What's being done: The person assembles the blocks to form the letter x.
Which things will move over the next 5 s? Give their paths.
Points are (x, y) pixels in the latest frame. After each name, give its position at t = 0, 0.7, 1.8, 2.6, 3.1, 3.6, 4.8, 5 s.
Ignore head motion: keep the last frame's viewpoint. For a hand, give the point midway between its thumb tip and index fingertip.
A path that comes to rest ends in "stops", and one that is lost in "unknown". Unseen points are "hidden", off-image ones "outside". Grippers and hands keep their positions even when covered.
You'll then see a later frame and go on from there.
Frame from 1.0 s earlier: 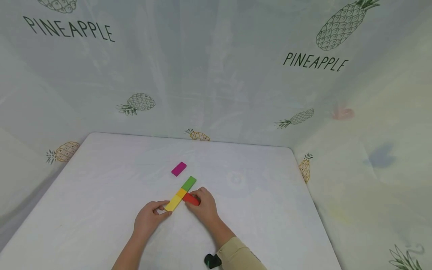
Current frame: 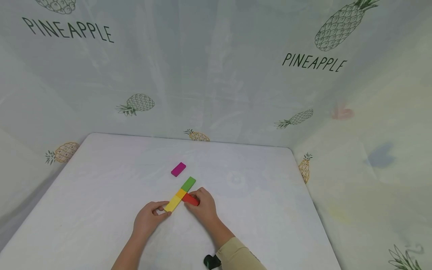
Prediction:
left hand: (168, 212) (168, 211) (172, 195) (179, 177) stops

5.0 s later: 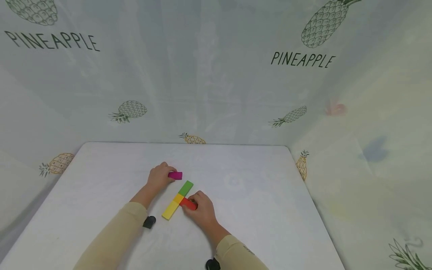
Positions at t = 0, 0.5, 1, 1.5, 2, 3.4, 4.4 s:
magenta rectangular block: (175, 175) (173, 177) (170, 180) (169, 185) (169, 189) stops
left hand: (174, 179) (172, 179) (169, 182) (168, 188) (167, 192) (168, 196) (164, 191)

